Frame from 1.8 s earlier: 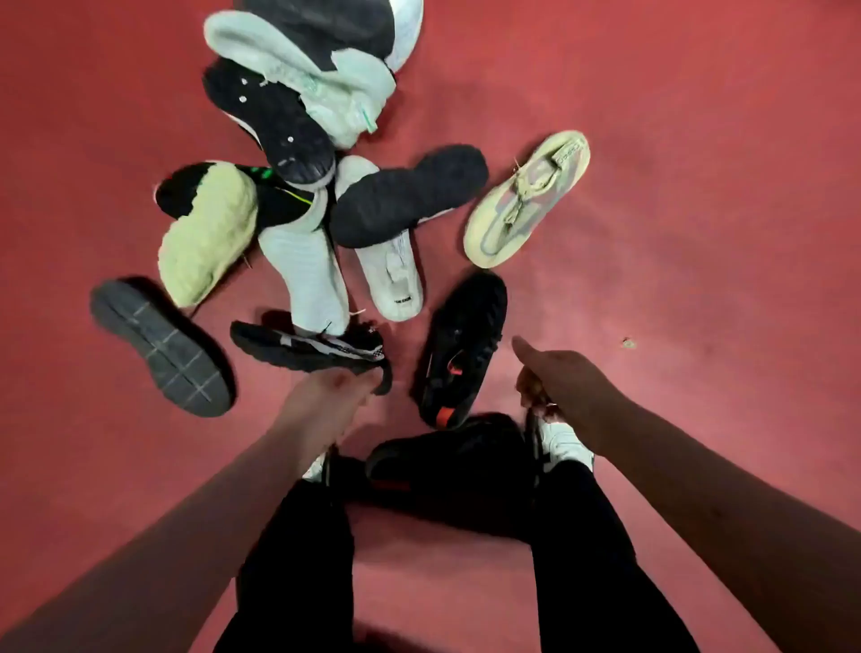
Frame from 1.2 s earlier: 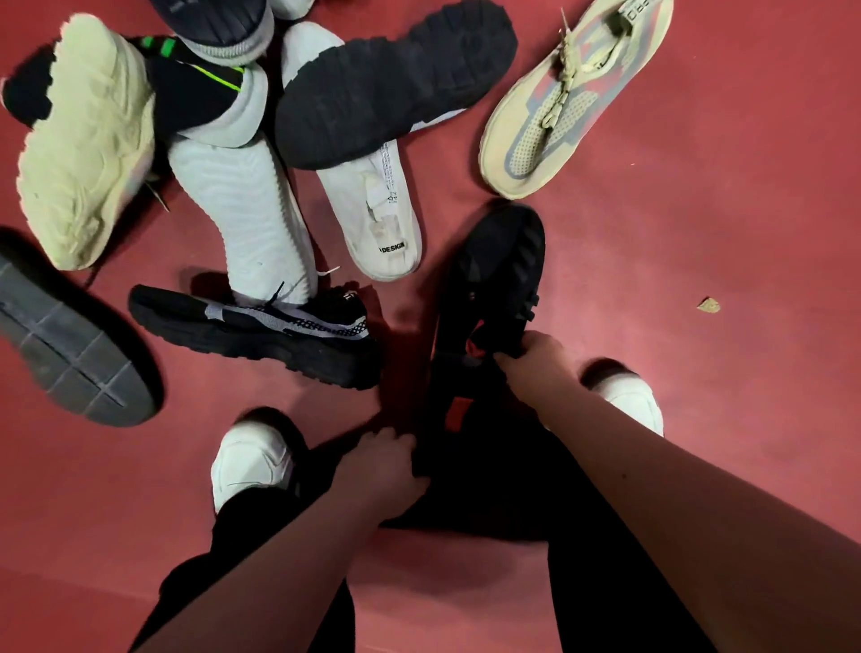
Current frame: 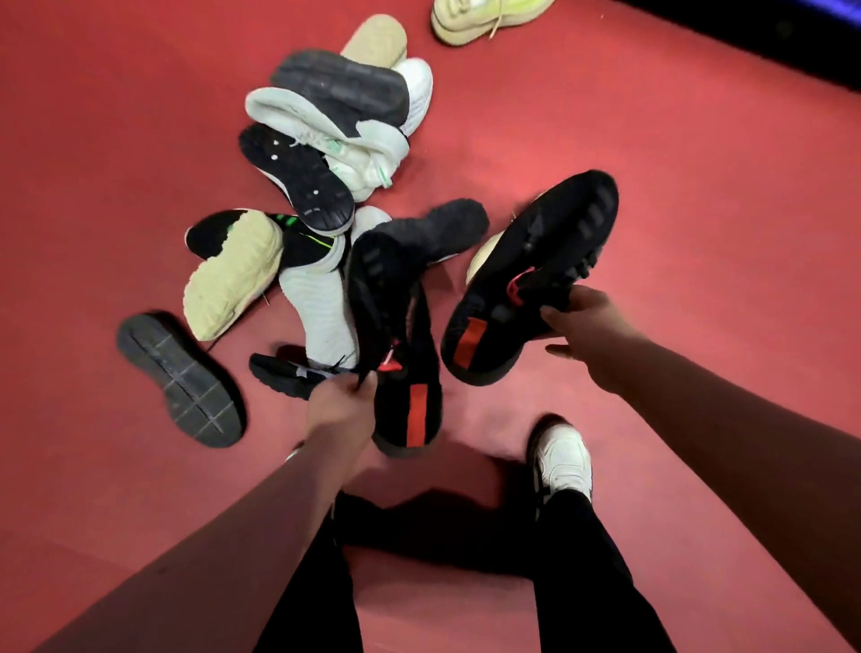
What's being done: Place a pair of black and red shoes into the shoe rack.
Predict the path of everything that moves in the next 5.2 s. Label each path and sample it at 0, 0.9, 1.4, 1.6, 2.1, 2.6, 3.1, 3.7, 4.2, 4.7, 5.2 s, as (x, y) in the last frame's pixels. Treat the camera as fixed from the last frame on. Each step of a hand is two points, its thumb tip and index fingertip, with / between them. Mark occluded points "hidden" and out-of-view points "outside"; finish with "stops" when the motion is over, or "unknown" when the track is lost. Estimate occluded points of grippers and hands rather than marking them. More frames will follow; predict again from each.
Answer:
black and red shoe: (531, 276) (487, 275) (589, 321) (725, 379) outside outside outside outside outside outside outside
black and red shoe: (394, 343) (334, 310) (458, 276) (646, 292) outside outside outside outside outside outside outside
left hand: (367, 367)/(368, 396) (302, 345)/(310, 368) (404, 301)/(387, 332) (545, 306)/(523, 342) outside outside outside outside outside outside outside
right hand: (544, 310)/(535, 301) (522, 307)/(507, 294) (626, 364)/(608, 349) (769, 430)/(750, 423) outside outside outside outside outside outside outside

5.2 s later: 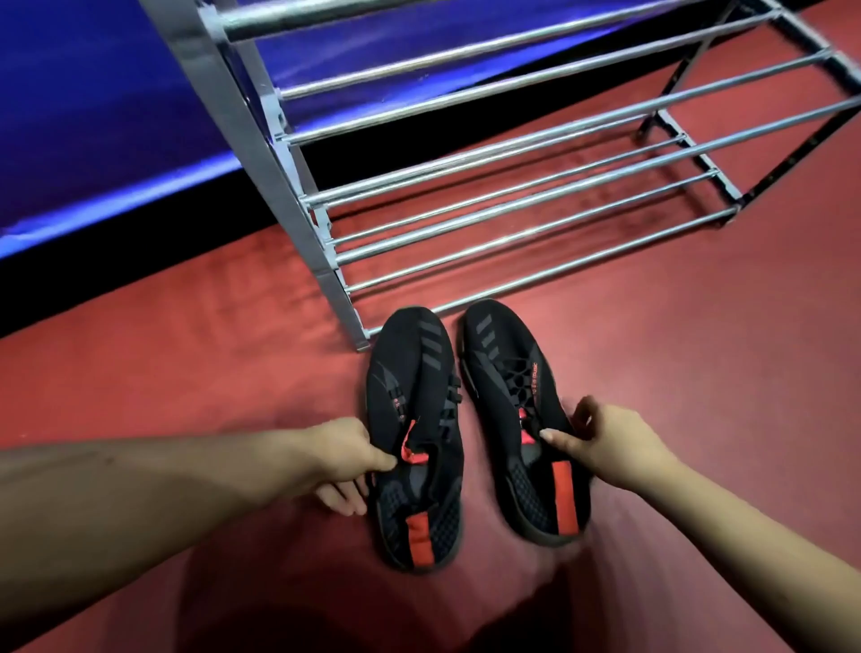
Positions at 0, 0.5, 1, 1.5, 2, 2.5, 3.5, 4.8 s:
black and red shoe: (414, 435) (450, 375) (420, 293) (416, 293) (380, 252) (378, 254) (331, 273) (320, 276)
black and red shoe: (522, 420) (560, 422) (503, 273) (492, 270) (466, 227) (447, 238) (402, 253) (400, 259)
left hand: (396, 463)/(377, 478) (416, 394)/(410, 414) (396, 309)/(382, 329) (429, 378)/(418, 404) (398, 344)/(408, 355) (387, 330)/(392, 352) (340, 340)/(316, 356) (337, 346)/(350, 370)
right hand: (540, 429)/(579, 430) (583, 413)/(603, 439) (531, 273)/(553, 291) (513, 328)/(524, 340) (496, 281)/(500, 296) (483, 284)/(476, 296) (489, 269)/(488, 278) (431, 302)/(463, 307)

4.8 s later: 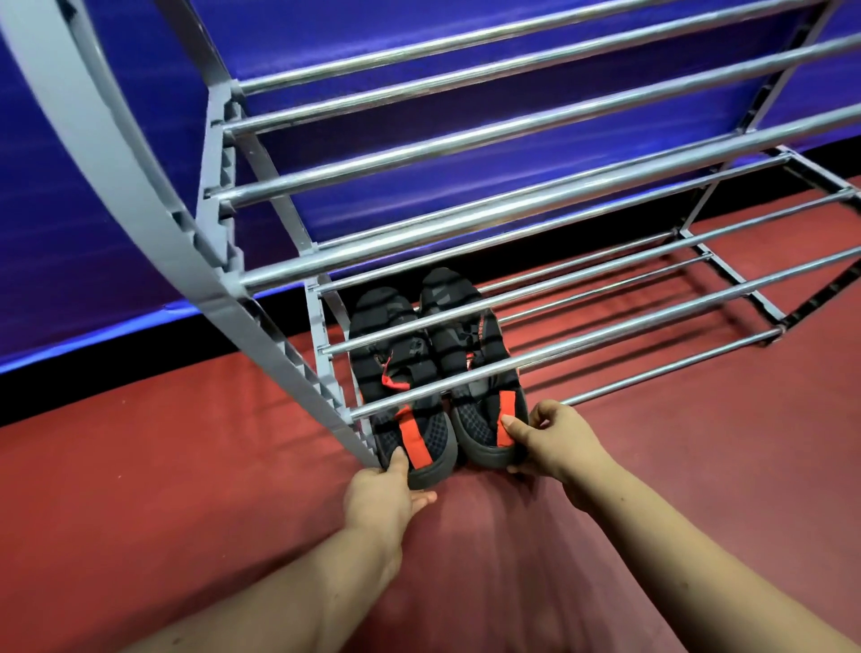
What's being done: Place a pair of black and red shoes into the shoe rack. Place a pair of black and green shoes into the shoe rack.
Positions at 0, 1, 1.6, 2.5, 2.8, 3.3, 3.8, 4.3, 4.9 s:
black and red shoe: (400, 381) (381, 379) (381, 379) hidden hidden hidden hidden hidden hidden
black and red shoe: (475, 366) (454, 354) (454, 354) hidden hidden hidden hidden hidden hidden
left hand: (402, 447)/(410, 472) (401, 570)/(395, 630) unknown
right hand: (501, 416)/(535, 428) (528, 546)/(527, 591) unknown

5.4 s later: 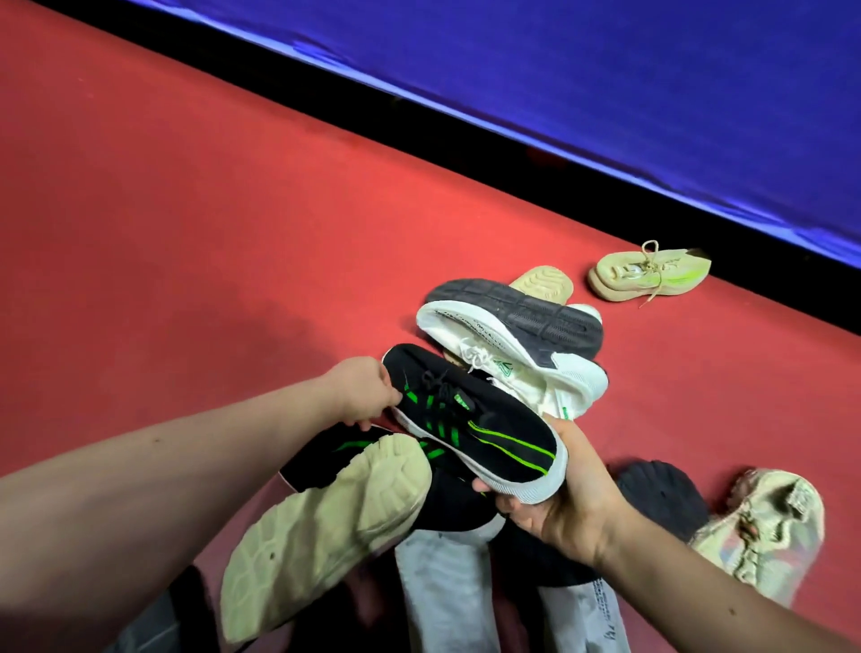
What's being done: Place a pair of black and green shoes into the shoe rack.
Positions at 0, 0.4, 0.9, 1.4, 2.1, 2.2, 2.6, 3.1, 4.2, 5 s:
black and green shoe: (474, 421) (484, 396) (489, 408) (480, 409) (474, 391) (463, 385) (441, 360) (345, 374) (345, 365) (327, 334)
black and green shoe: (430, 474) (430, 474) (430, 474) (430, 474) (430, 474) (430, 474) (430, 474) (416, 483) (472, 458) (550, 432)
beige sneaker with pink and grey pattern: (327, 533) (328, 540) (272, 490) (192, 350) (335, 343) stops
left hand: (397, 394)/(385, 405) (435, 452)/(412, 452) (295, 409)/(289, 381) (224, 290)/(191, 267) (365, 406)/(340, 436) (403, 383)/(393, 418) (417, 377)/(415, 375) (322, 364)/(315, 362) (316, 371)/(306, 362) (304, 342)/(295, 335)
right hand: (516, 426)/(472, 443) (535, 403)/(492, 420) (539, 408)/(499, 419) (528, 405)/(490, 416) (533, 391)/(486, 407) (521, 387)/(470, 404) (501, 387)/(444, 406) (446, 543)/(461, 461) (548, 484)/(523, 469) (656, 454)/(613, 436)

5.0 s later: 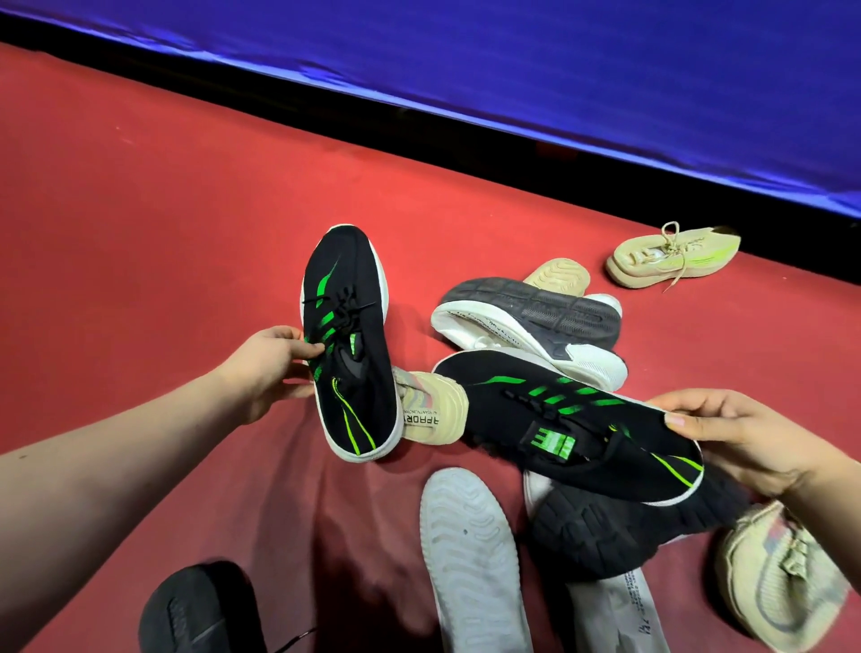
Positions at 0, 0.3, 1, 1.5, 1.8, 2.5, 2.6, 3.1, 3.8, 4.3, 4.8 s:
black and green shoe: (348, 342) (331, 323) (414, 360) (420, 373) (423, 365) hidden hidden hidden hidden hidden hidden
black and green shoe: (568, 424) (529, 368) (499, 359) (498, 380) (513, 380) hidden hidden hidden hidden hidden hidden
left hand: (324, 351)/(315, 345) (305, 336)/(300, 330) (389, 371)/(380, 363) (411, 435)/(409, 378) (411, 433)/(403, 368) unknown
right hand: (676, 441)/(635, 426) (626, 402)/(590, 396) (546, 431)/(536, 429) (527, 438)/(528, 436) (546, 430)/(537, 446) unknown

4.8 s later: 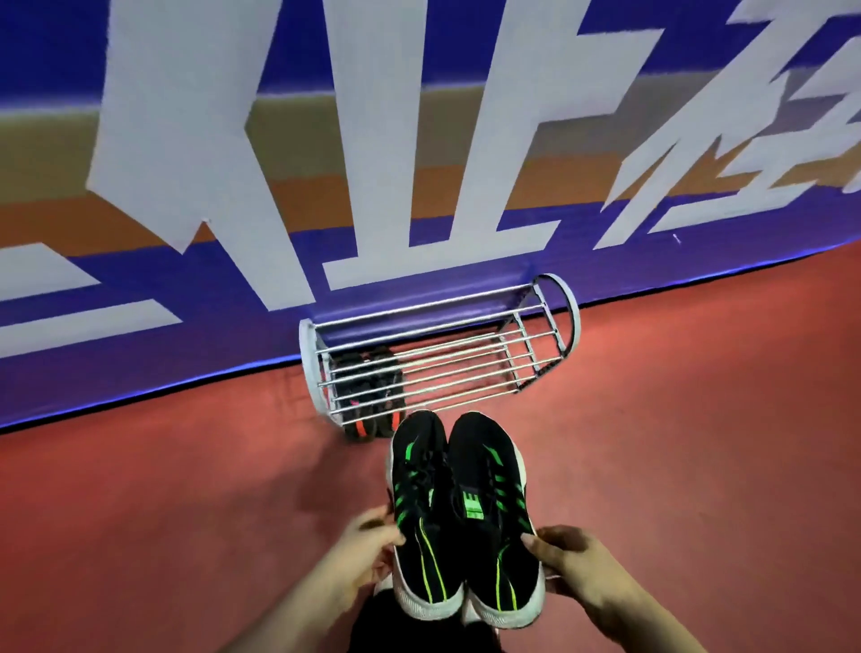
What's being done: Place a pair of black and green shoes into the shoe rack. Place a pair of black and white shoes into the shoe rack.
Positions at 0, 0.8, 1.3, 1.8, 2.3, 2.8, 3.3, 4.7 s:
black and green shoe: (425, 513) (435, 441) (422, 393) stops
black and green shoe: (494, 517) (467, 440) (447, 383) (451, 381) (449, 380) (449, 380) (446, 387) hidden
left hand: (407, 548)/(405, 514) (425, 471)/(428, 455) (419, 404)/(421, 409) (409, 401)/(411, 401) (433, 416)/(423, 417) (429, 418)/(423, 413) (423, 463)/(415, 467) unknown
right hand: (519, 539)/(519, 550) (485, 454)/(482, 460) (460, 392)/(456, 396) (464, 390)/(468, 398) (467, 391)/(467, 396) (461, 390)/(464, 397) (466, 445)/(469, 451) outside

